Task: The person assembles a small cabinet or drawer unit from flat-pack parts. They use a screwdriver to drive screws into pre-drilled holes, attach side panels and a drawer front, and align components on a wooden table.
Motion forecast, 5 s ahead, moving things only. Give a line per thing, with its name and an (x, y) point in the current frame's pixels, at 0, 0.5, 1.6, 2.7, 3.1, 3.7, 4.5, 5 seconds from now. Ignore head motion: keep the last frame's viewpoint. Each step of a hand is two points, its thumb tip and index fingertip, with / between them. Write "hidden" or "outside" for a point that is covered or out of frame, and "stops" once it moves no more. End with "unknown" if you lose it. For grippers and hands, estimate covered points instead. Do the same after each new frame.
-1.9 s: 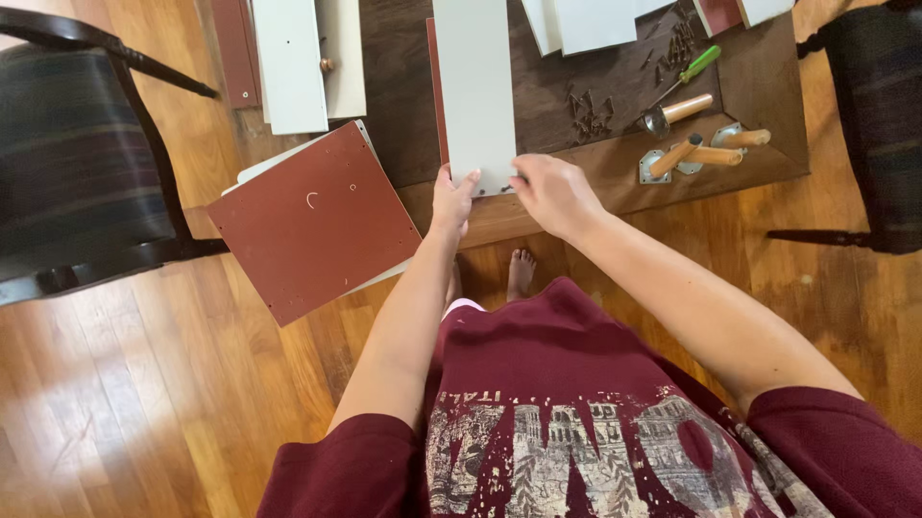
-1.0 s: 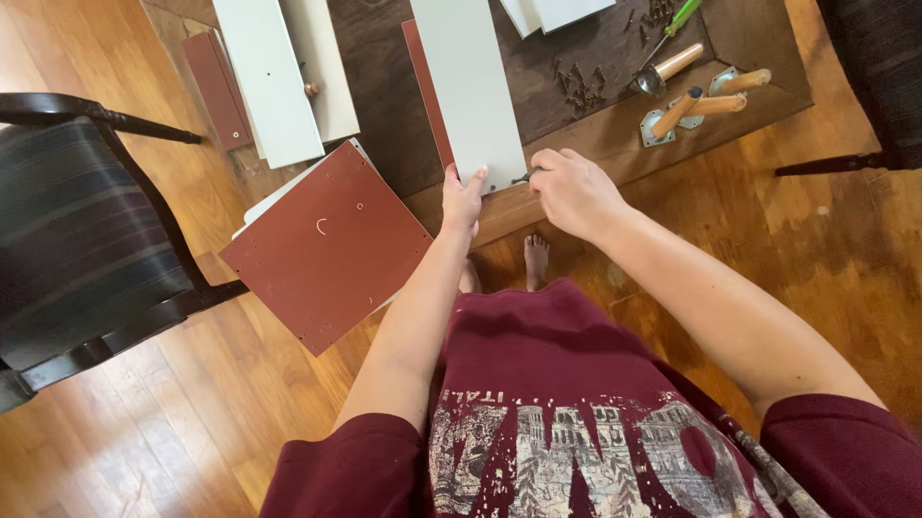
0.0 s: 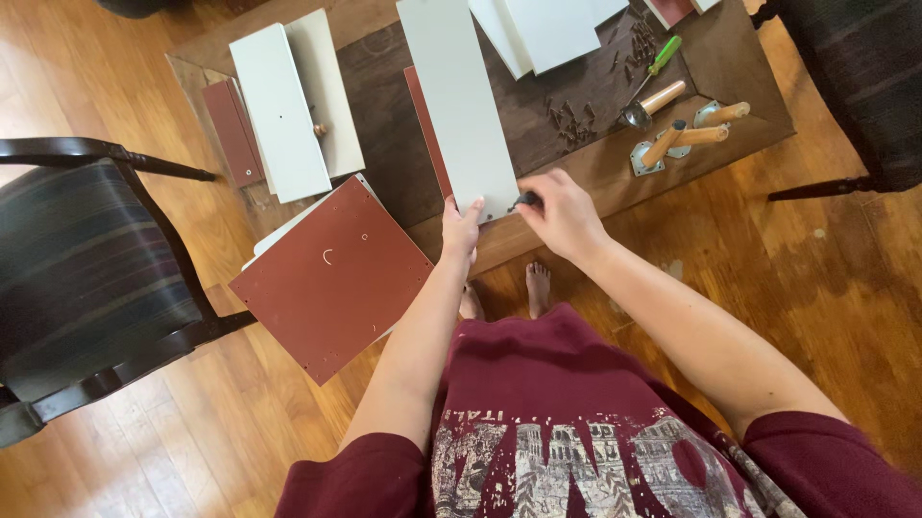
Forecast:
left hand: (480, 199)/(468, 191) (479, 198)/(468, 191) (480, 201)/(466, 192) (504, 213)/(503, 204) (503, 216)/(503, 209) (502, 215)/(503, 205) (508, 218)/(503, 199) (506, 214)/(501, 210)
right hand: (520, 207)/(522, 186) (525, 213)/(512, 201) (520, 214)/(507, 200) (524, 216)/(512, 212) (505, 210)/(520, 206) (515, 225)/(509, 220) (519, 219)/(511, 217) (508, 207)/(499, 195)

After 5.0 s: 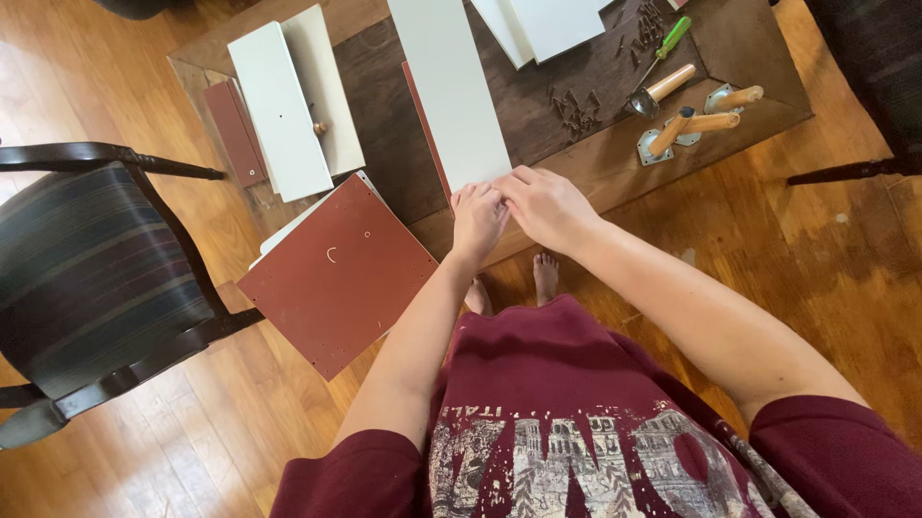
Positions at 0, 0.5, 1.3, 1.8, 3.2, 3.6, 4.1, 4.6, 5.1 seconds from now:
stubby black screwdriver: hidden (509, 201) (539, 196) (586, 165) (519, 204) (517, 207) hidden hidden hidden
left hand: (508, 208)/(503, 204) (510, 210)/(511, 194) (509, 192)/(508, 191) (485, 204)/(453, 165) (482, 202)/(483, 198) (485, 201)/(485, 198) (501, 220)/(506, 206) stops
right hand: (508, 203)/(498, 190) (517, 209)/(506, 191) (519, 202)/(528, 193) (571, 165)/(575, 169) (511, 211)/(518, 195) (508, 212)/(515, 198) (520, 220)/(502, 218) (501, 220)/(490, 212) (498, 218)/(485, 207)

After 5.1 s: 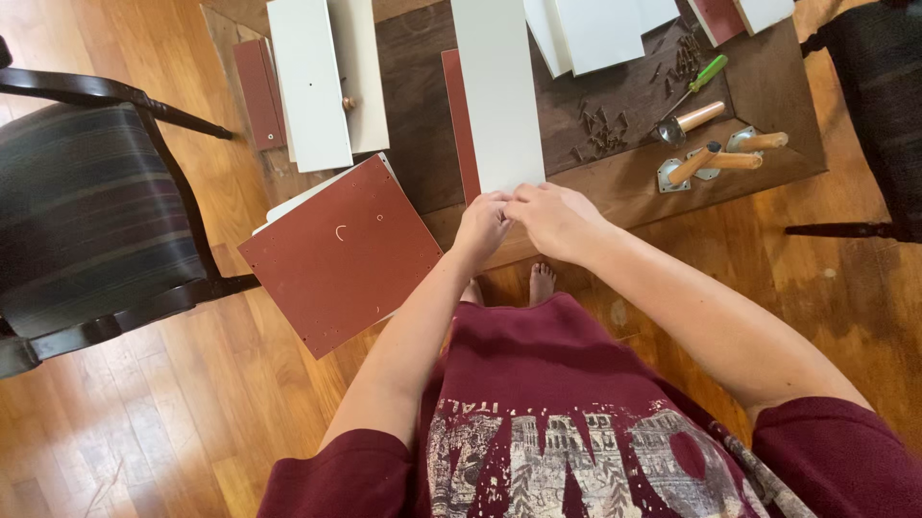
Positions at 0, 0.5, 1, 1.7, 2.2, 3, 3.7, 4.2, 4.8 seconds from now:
right hand: (518, 221)/(506, 208) (516, 222)/(500, 210) (531, 200)/(534, 189) (532, 216)/(520, 211) (518, 215)/(510, 206) (509, 206)/(528, 197) (513, 215)/(502, 205) (532, 195)/(514, 181) (537, 206)/(534, 199)

